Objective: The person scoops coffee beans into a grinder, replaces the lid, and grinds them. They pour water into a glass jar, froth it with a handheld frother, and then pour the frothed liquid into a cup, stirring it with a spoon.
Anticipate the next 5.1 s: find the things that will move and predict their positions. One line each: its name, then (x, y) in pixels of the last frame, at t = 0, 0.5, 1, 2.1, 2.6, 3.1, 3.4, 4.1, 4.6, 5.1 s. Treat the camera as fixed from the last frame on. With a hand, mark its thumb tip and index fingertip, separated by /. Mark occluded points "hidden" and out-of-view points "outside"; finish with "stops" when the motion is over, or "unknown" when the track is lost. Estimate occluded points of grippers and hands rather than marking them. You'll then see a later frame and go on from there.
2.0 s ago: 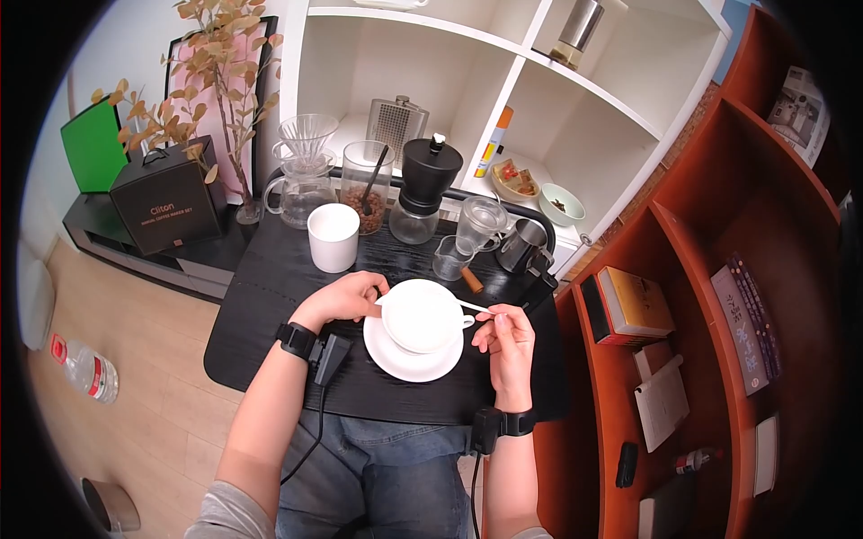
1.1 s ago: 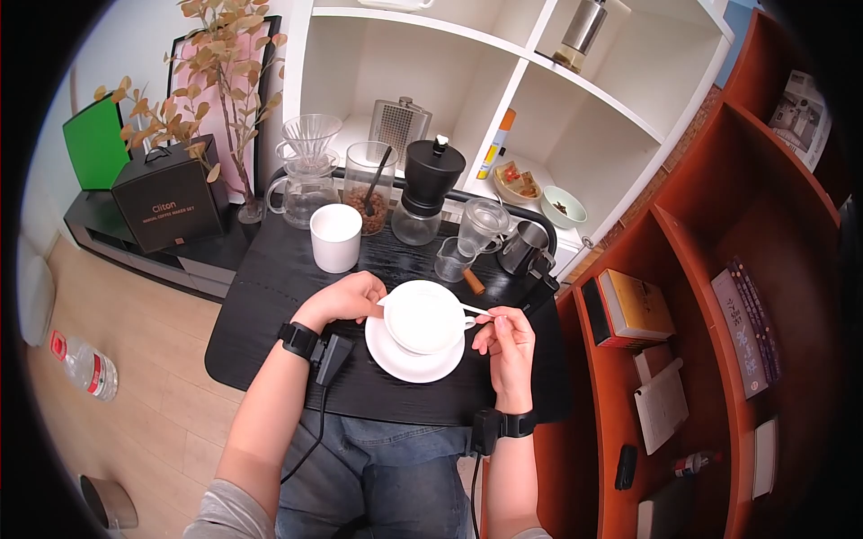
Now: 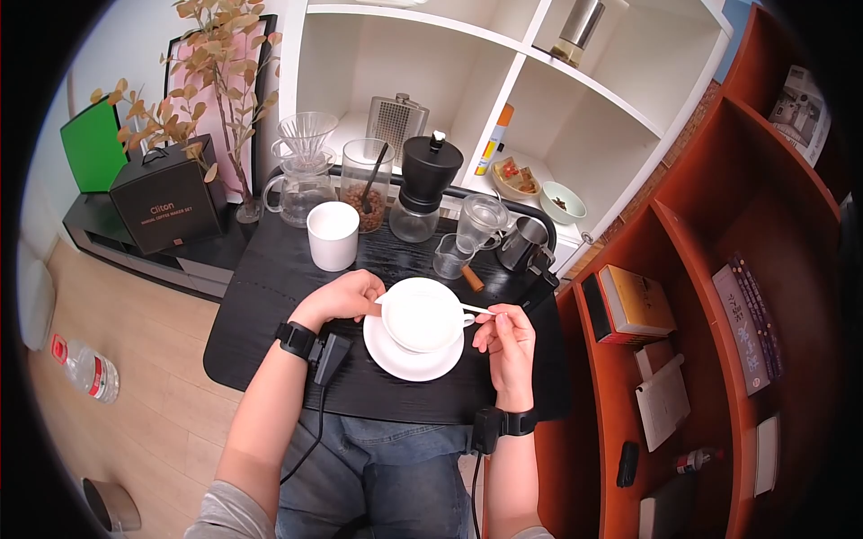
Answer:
white ceramic spoon: (462, 306) (461, 315) (464, 318) (466, 316) (463, 307) (462, 310) (463, 317) (465, 309) (462, 324) (463, 305)
left hand: (381, 315)/(382, 312) (381, 315)/(383, 312) (381, 315)/(383, 312) (385, 304)/(379, 306) (395, 263)/(386, 289) (386, 251)/(368, 288) (384, 248)/(382, 282) (363, 278)/(364, 284) stops

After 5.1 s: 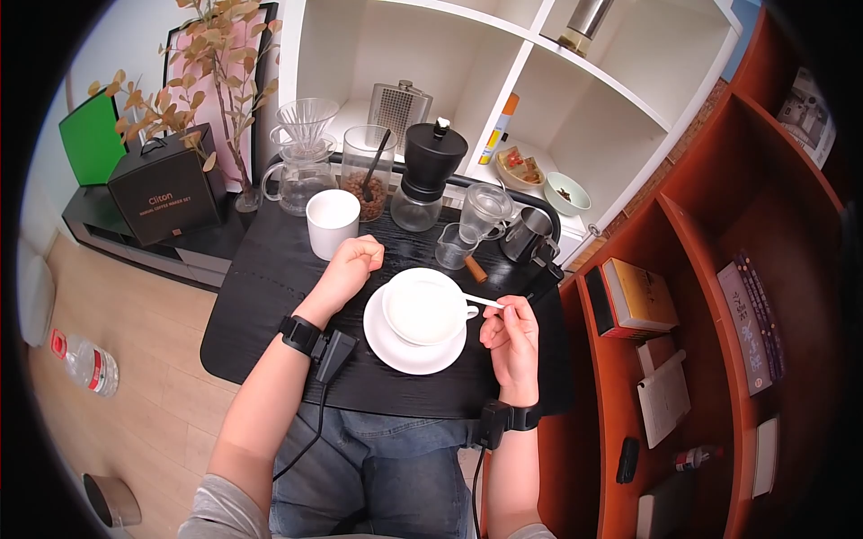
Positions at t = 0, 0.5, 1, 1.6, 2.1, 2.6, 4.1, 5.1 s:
white ceramic spoon: (467, 296) (466, 310) (467, 304) (465, 309) (465, 316) (465, 299) (457, 320) (460, 321)
right hand: (510, 307)/(498, 303) (503, 308)/(491, 305) (507, 306)/(495, 304) (501, 310)/(488, 305) (501, 310)/(489, 310) (504, 308)/(491, 303) (490, 321)/(464, 316) (504, 315)/(481, 310)

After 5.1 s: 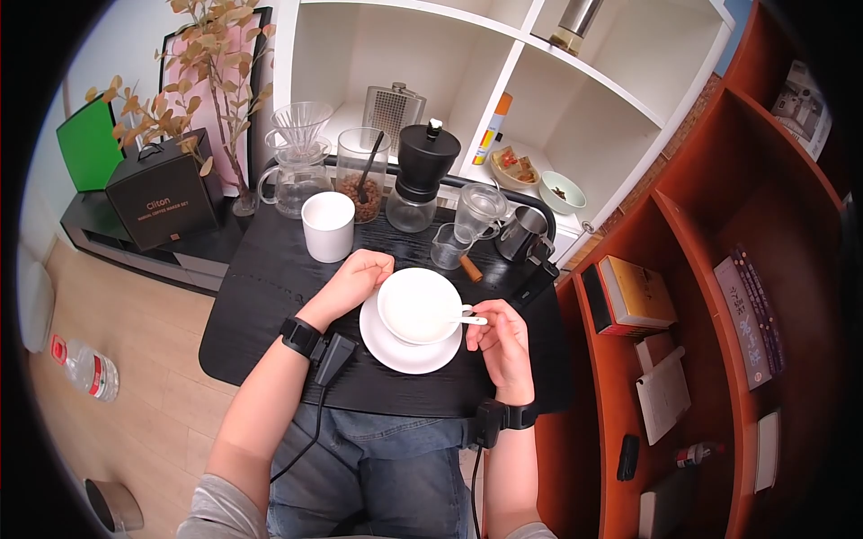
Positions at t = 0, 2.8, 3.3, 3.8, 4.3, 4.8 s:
white ceramic spoon: (454, 319) (457, 312) (461, 303) (457, 315) (456, 311) (457, 304)

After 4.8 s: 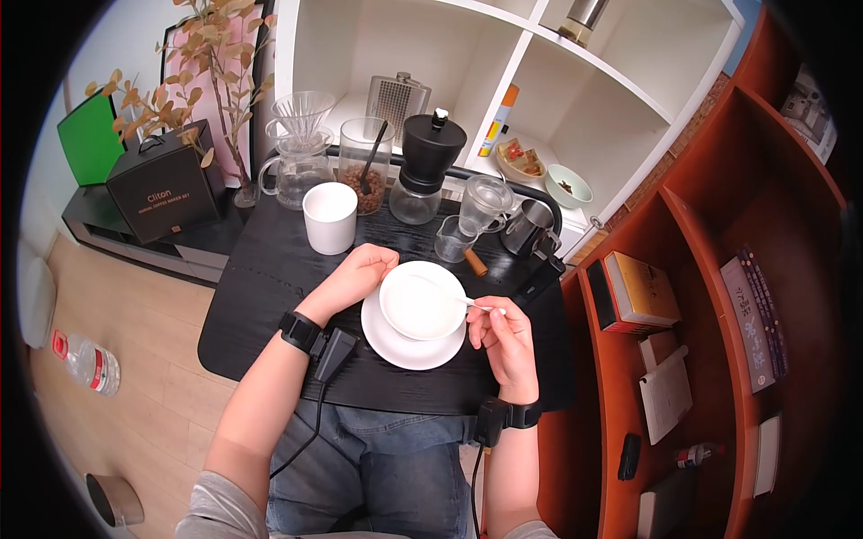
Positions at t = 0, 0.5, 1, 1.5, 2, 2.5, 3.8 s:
white ceramic spoon: (461, 299) (459, 308) (457, 312) (459, 311) (458, 316) (458, 315) (457, 322)
right hand: (495, 309)/(475, 302) (491, 309)/(473, 307) (484, 313)/(464, 305) (501, 306)/(473, 299) (498, 314)/(470, 305) (500, 311)/(473, 302) (507, 299)/(492, 280)

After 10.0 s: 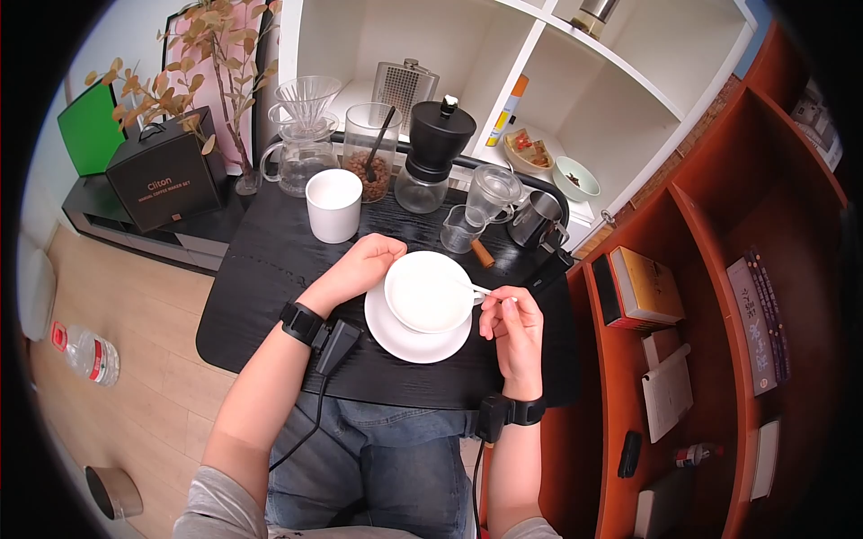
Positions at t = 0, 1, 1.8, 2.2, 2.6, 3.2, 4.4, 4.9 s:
white ceramic spoon: (473, 287) (471, 285) (473, 283) (476, 274) (477, 275) (479, 277) (491, 254) (336, 175)
right hand: (507, 298)/(493, 295) (511, 300)/(495, 296) (521, 300)/(504, 294) (518, 299)/(505, 294) (522, 297)/(508, 293) (522, 297)/(508, 292) (556, 253)/(539, 255) (356, 162)/(359, 168)

